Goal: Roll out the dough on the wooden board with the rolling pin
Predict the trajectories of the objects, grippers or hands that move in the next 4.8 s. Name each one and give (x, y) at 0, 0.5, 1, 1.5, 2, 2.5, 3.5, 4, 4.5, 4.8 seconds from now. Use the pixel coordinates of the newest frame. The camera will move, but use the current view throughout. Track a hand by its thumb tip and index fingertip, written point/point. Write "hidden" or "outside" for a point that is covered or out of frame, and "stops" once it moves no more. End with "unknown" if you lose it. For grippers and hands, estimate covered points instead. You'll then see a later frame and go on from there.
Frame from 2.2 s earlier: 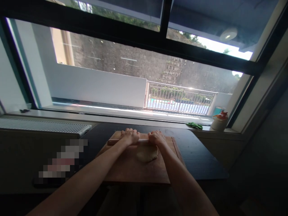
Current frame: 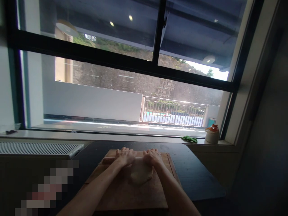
wooden rolling pin: (132, 160) (132, 162) (132, 160) (132, 165) (132, 167) (132, 165) (132, 169) (131, 170) (128, 175) (130, 170)
left hand: (135, 153)/(133, 155) (135, 158)/(133, 157) (134, 157)/(133, 157) (134, 161)/(133, 162) (131, 169)/(133, 165) (132, 165)/(132, 165) (133, 166)/(133, 168) (132, 170)/(132, 168) (128, 172)/(132, 168) (132, 169)/(132, 168)

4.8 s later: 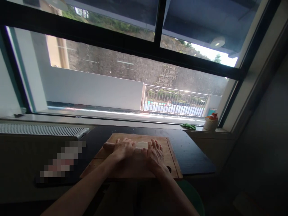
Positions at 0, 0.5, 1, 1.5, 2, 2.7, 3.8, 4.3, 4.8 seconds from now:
wooden rolling pin: (132, 149) (130, 153) (129, 154) (130, 153) (130, 157) (129, 157) (126, 155) (127, 157) (131, 163)
left hand: (134, 148)/(134, 148) (133, 149)/(133, 147) (136, 148)/(134, 148) (136, 146)/(135, 147) (138, 153)/(136, 149) (140, 151)/(139, 149) (117, 163)/(120, 155) (117, 164)/(119, 159) (123, 175)/(125, 165)
right hand: (146, 149)/(148, 143) (145, 158)/(147, 149) (148, 148)/(148, 146) (149, 146)/(148, 148) (151, 158)/(152, 149) (152, 146)/(151, 145) (142, 137)/(142, 139) (145, 140)/(145, 140) (151, 148)/(149, 153)

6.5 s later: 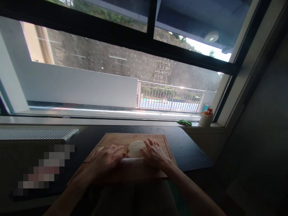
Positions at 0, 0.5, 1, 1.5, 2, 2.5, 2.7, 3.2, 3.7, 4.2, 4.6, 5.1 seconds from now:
wooden rolling pin: (127, 161) (126, 160) (129, 161) (130, 160) (128, 163) (129, 158) (130, 158) (131, 155) (127, 161) (131, 157) (131, 156) (133, 150)
right hand: (142, 151)/(143, 143) (138, 158)/(139, 142) (141, 172)/(138, 147) (140, 171)/(138, 145) (138, 176)/(140, 150) (135, 172)/(141, 147) (133, 171)/(139, 147) (135, 169)/(138, 146) (134, 174)/(138, 156) (130, 167)/(140, 145) (130, 165)/(138, 146) (142, 159)/(140, 154)

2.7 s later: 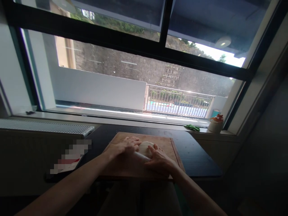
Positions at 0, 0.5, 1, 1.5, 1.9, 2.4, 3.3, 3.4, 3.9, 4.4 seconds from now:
wooden rolling pin: (140, 155) (141, 153) (137, 158) (140, 155) (140, 154) (142, 148) (140, 152) (140, 149) (140, 152) (141, 152)
left hand: (138, 149)/(142, 145) (139, 144)/(141, 146) (127, 154)/(132, 149) (127, 157)/(141, 143) (129, 155)/(143, 144) unknown
right hand: (143, 168)/(148, 146) (144, 166)/(147, 145) (143, 171)/(147, 154) (140, 164)/(149, 144) (140, 162)/(147, 145) (151, 157)/(149, 152) (154, 145)/(154, 142) (153, 141)/(154, 139) (154, 144)/(154, 144) (154, 144)/(153, 144)

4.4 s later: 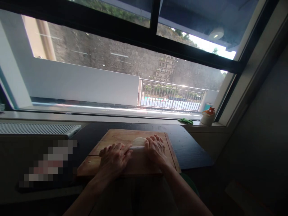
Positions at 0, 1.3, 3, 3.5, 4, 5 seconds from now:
wooden rolling pin: (132, 150) (132, 148) (129, 145) (128, 148) (125, 144) (126, 143)
left hand: (131, 151)/(131, 145) (125, 152)/(126, 146) (122, 151)/(121, 146) unknown
right hand: (147, 140)/(146, 141) (144, 135)/(144, 134) (132, 130)/(131, 129) (130, 129)/(131, 127) (131, 129)/(132, 129) (132, 128)/(134, 129)

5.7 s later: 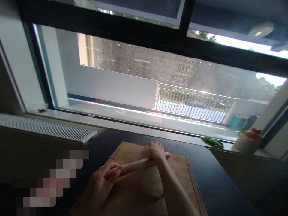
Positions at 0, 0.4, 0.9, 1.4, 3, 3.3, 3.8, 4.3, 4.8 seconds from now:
wooden rolling pin: (138, 166) (139, 169) (139, 170) (137, 167) (162, 160) (155, 168) (163, 163) (161, 169) (164, 170)
left hand: (121, 169)/(121, 168) (122, 170)/(118, 178) (121, 170)/(118, 179) (120, 168)/(117, 177) (168, 148)/(166, 151) (159, 156)/(159, 158) (169, 150)/(167, 152) (166, 159)/(166, 158) (170, 156)/(168, 156)
right hand: (147, 146)/(150, 146) (151, 151)/(152, 153) (153, 152)/(152, 156) (149, 147)/(151, 148) (177, 171)/(174, 168) (171, 182)/(168, 174) (183, 178)/(178, 174) (178, 191)/(175, 180) (180, 194)/(177, 180)

